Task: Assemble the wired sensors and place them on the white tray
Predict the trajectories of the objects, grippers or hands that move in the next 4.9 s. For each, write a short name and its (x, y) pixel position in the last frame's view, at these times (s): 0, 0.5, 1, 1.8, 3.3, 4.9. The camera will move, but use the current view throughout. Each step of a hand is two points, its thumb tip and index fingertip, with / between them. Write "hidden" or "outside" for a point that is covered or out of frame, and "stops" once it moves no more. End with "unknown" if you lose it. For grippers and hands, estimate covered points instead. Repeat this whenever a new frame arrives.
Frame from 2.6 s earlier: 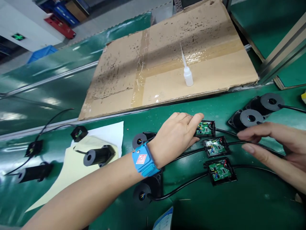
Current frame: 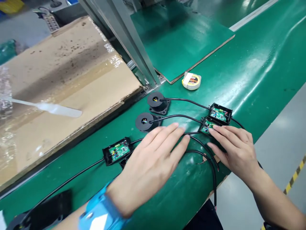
black wired sensor with open circuit box: (209, 127) (211, 129) (220, 140) (221, 142) (196, 161) (188, 162)
left hand: (180, 148)/(188, 138) (206, 131)/(200, 124) (214, 133)/(210, 129) (221, 149)/(216, 128) (197, 154)/(202, 150) (186, 163)/(190, 156)
right hand: (213, 142)/(210, 132) (209, 142)/(209, 137) (212, 153)/(218, 139) (222, 143)/(214, 132) (197, 153)/(187, 136) (189, 171)/(187, 135)

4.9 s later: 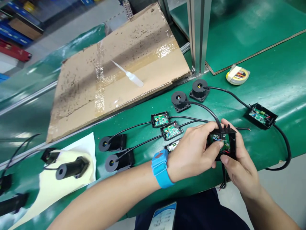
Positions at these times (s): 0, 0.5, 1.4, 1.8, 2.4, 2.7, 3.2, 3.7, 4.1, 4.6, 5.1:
black wired sensor with open circuit box: (223, 143) (222, 143) (221, 142) (218, 145) (217, 145) (213, 141) (209, 136) (210, 136) (211, 139) (212, 140) (209, 144)
left hand: (222, 143)/(226, 139) (220, 144)/(227, 142) (220, 144)/(225, 133) (214, 147)/(219, 137) (212, 147)/(218, 137) (210, 142)/(211, 132) (205, 140)/(205, 131) (208, 138)/(206, 129) (210, 140)/(206, 132) (213, 144)/(217, 130) (213, 134)/(220, 130)
right hand: (220, 151)/(225, 123) (216, 149)/(223, 124) (216, 147)/(222, 124) (213, 152)/(217, 127) (208, 152)/(212, 129) (208, 158)/(222, 143) (207, 153)/(205, 145) (209, 152)/(211, 144) (216, 153)/(218, 130) (215, 139)/(210, 127) (216, 141)/(205, 127)

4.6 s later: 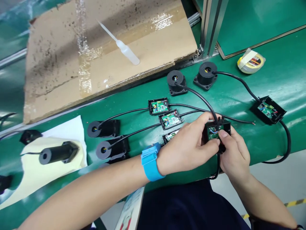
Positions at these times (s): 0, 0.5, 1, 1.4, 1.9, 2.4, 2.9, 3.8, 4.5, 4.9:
black wired sensor with open circuit box: (218, 133) (215, 137) (218, 133) (222, 129) (225, 128) (225, 128) (225, 128) (252, 124) hidden outside
black wired sensor with open circuit box: (269, 110) (269, 110) (269, 110) (269, 110) (272, 123) (269, 114) (261, 112) (263, 112) hidden outside
left hand: (220, 137)/(225, 122) (222, 126)/(229, 123) (230, 123)/(225, 122) (224, 125)/(209, 126) (284, 108)/(269, 117) (271, 97)/(262, 99) (180, 90)/(189, 68) (202, 80)/(198, 73) unknown
right hand: (221, 131)/(215, 118) (222, 134)/(211, 118) (246, 137)/(249, 124) (263, 126)/(291, 109) (260, 136)/(301, 119) (261, 127)/(287, 113) (200, 151)/(220, 133) (232, 127)/(252, 111) unknown

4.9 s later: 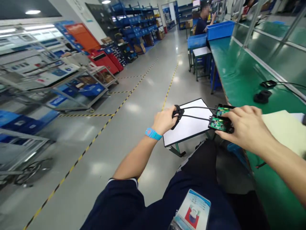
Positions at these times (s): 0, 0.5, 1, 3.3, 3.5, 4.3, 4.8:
black wired sensor with open circuit box: (220, 124) (197, 120) (197, 118) (198, 120) stops
black wired sensor with open circuit box: (224, 112) (196, 115) stops
black wired sensor with open circuit box: hidden hidden hidden outside (220, 135) (192, 110) (195, 110)
black wired sensor with open circuit box: hidden hidden hidden outside (221, 120) (191, 104) (193, 105)
left hand: (176, 115)/(176, 111) (176, 125)/(173, 124) (181, 131)/(173, 124) (211, 154)/(214, 148) (168, 134)/(168, 129) (166, 122)/(165, 120) (175, 118)/(173, 117)
right hand: (215, 130)/(223, 118) (198, 123)/(199, 118) (196, 121)/(196, 115) unknown

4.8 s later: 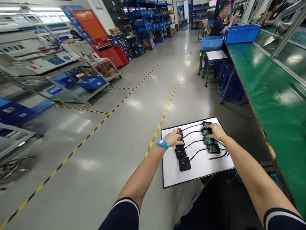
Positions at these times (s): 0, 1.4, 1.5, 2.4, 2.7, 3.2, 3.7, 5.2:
left hand: (183, 143)/(180, 140) outside outside outside outside outside outside outside

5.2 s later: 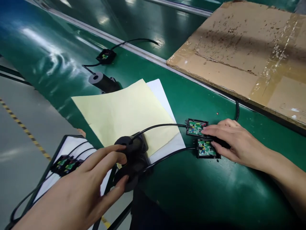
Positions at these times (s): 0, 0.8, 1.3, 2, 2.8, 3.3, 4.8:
black wired sensor with open circuit box: (208, 149) (183, 153) (46, 182) (81, 184) (80, 190) (75, 195) (75, 195)
black wired sensor with open circuit box: (197, 128) (175, 121) (36, 159) (68, 183) (59, 190) (57, 193) (57, 193)
black wired sensor with open circuit box: (106, 56) (106, 56) (106, 56) (106, 56) (106, 56) (106, 56) (151, 167)
pale yellow paper sheet: (127, 118) (127, 118) (108, 129) (105, 152) (96, 159) stops
white paper sheet: (163, 118) (163, 118) (125, 134) (110, 134) (85, 152) stops
left hand: (123, 175)/(124, 165) (72, 218)/(62, 201) outside outside outside (63, 191)/(26, 180) unknown
right hand: (214, 143)/(201, 133) (191, 138)/(187, 131) (31, 173)/(36, 169) (68, 191)/(67, 186) (32, 110)/(37, 99) (85, 102)/(89, 72) unknown

